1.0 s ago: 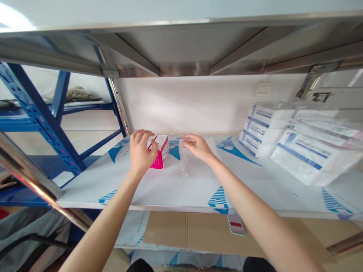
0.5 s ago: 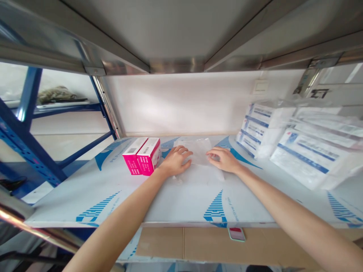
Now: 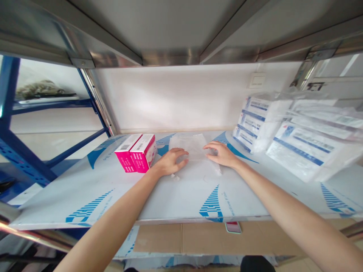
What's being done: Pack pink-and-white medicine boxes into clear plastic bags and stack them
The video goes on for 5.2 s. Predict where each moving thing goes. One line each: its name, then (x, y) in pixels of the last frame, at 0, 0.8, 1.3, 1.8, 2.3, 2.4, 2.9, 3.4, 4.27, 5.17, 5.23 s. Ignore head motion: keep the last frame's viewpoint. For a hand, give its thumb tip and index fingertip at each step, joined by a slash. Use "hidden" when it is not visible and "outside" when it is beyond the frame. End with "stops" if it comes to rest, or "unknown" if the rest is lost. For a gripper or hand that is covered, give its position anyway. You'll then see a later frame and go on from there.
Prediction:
clear plastic bag: (193, 155) (191, 154) (193, 152) (191, 151) (194, 146) (193, 146) (196, 150) (194, 151) (203, 173) (204, 181) (204, 181)
left hand: (188, 160)/(189, 155) (182, 158)/(187, 155) (181, 151)/(190, 149) (183, 151)/(191, 150) (174, 151)/(183, 139) (173, 148)/(182, 142) (175, 150)/(183, 144) (173, 149)/(183, 135) (186, 184)/(188, 154) (167, 163)/(174, 162) (159, 167)/(163, 169)
right hand: (207, 155)/(203, 150) (199, 164)/(202, 162) (204, 152)/(198, 152) (200, 156)/(197, 158) (212, 150)/(196, 148) (212, 150)/(199, 152) (215, 147)/(207, 144) (211, 150)/(201, 141) (225, 179)/(213, 158) (212, 144)/(209, 146) (196, 146)/(194, 143)

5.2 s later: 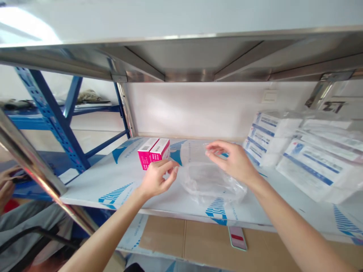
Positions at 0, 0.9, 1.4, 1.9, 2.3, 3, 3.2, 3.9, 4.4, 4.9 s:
pink-and-white medicine box: (159, 153) (163, 157) (199, 147) (214, 174) (217, 163) (226, 170) (230, 172) (217, 182) (218, 177) (216, 168)
left hand: (175, 166)/(177, 170) (161, 168)/(156, 171) (191, 163)/(180, 130) (196, 176)/(198, 175) (196, 170)/(202, 165) (199, 171)/(215, 168) (201, 172)/(211, 162) (208, 171)/(200, 171) (210, 166)/(202, 160) (205, 147)/(202, 144)
right hand: (207, 153)/(205, 150) (170, 151)/(162, 146) (206, 153)/(200, 133) (219, 167)/(212, 156) (224, 157)/(218, 148) (239, 175)/(233, 179) (235, 181)/(238, 171) (218, 170)/(221, 172) (220, 171)/(220, 164) (218, 163)/(216, 155)

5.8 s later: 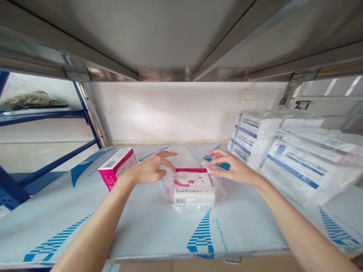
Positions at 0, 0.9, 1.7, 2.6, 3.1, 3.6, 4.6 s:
pink-and-white medicine box: (193, 187) (193, 187) (193, 187) (193, 187) (193, 187) (193, 187) (266, 202)
clear plastic bag: (193, 185) (209, 190) (191, 180) (190, 186) (194, 185) (196, 191) (265, 199)
left hand: (161, 171)/(173, 174) (179, 155)/(178, 154) (196, 153)/(198, 166) (190, 166)/(193, 166) (188, 161)/(192, 166) (175, 191)/(176, 194) (243, 194)/(240, 179)
right hand: (209, 174)/(206, 169) (220, 151)/(225, 153) (192, 150)/(187, 146) (191, 169)/(192, 157) (194, 159)/(194, 159) (215, 175)/(213, 176) (263, 203)/(256, 169)

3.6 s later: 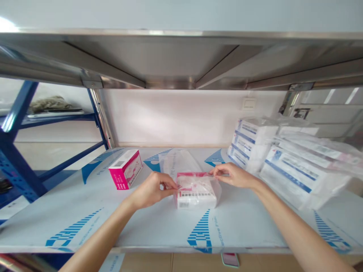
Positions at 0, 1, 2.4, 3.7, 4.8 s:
pink-and-white medicine box: (196, 190) (261, 203) (261, 184) stops
clear plastic bag: (197, 190) (257, 199) (262, 184) stops
clear plastic bag: (179, 162) (179, 162) (179, 162) (187, 174) (187, 175)
left hand: (177, 190)/(179, 193) (240, 195)/(238, 181) (140, 160)/(142, 155) (184, 179)/(182, 174) (173, 172)/(180, 171)
right hand: (214, 177)/(213, 177) (259, 204)/(253, 172) (182, 177)/(178, 177) (197, 176)/(195, 176) (201, 174)/(191, 175)

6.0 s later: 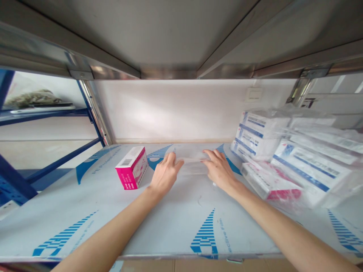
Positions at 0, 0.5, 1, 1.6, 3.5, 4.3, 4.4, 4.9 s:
pink-and-white medicine box: (132, 168) (132, 168) (132, 168) (132, 168) (207, 157) (203, 169) (204, 170) (200, 176)
clear plastic bag: (192, 162) (191, 162) (190, 163) (199, 189) stops
left hand: (176, 165)/(182, 165) (172, 166)/(179, 155) (174, 170)/(177, 152) (179, 204)/(183, 182) (194, 152)/(195, 151) (190, 172)/(188, 152) (190, 168)/(188, 151) (190, 172)/(189, 165)
right hand: (211, 166)/(200, 163) (211, 168)/(199, 160) (213, 167)/(200, 156) (226, 201)/(207, 178) unknown

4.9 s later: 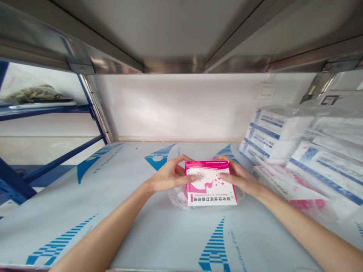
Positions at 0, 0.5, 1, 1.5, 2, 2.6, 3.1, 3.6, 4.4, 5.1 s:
pink-and-white medicine box: (210, 183) (207, 195) (201, 197) (201, 197) (201, 197) (201, 197) (201, 197) (201, 197) (201, 197) (193, 208)
clear plastic bag: (185, 196) (185, 196) (212, 203) (204, 208) (203, 205) (195, 199) (194, 188) (185, 195) (203, 198) (190, 217)
left hand: (197, 177)/(195, 168) (193, 175)/(193, 172) (188, 179)/(173, 185) (184, 198)/(161, 194) (169, 132)/(170, 149) (204, 165)/(201, 177) (200, 158)/(200, 156) (190, 170)/(197, 168) (193, 175)/(195, 177) (163, 195)/(167, 195)
right hand: (217, 176)/(213, 165) (214, 176)/(209, 172) (226, 173)/(229, 177) (252, 167)/(253, 165) (236, 135)/(240, 137) (183, 155)/(182, 154) (203, 159)/(204, 163) (197, 166)/(200, 162) (206, 163)/(205, 166) (220, 194)/(227, 187)

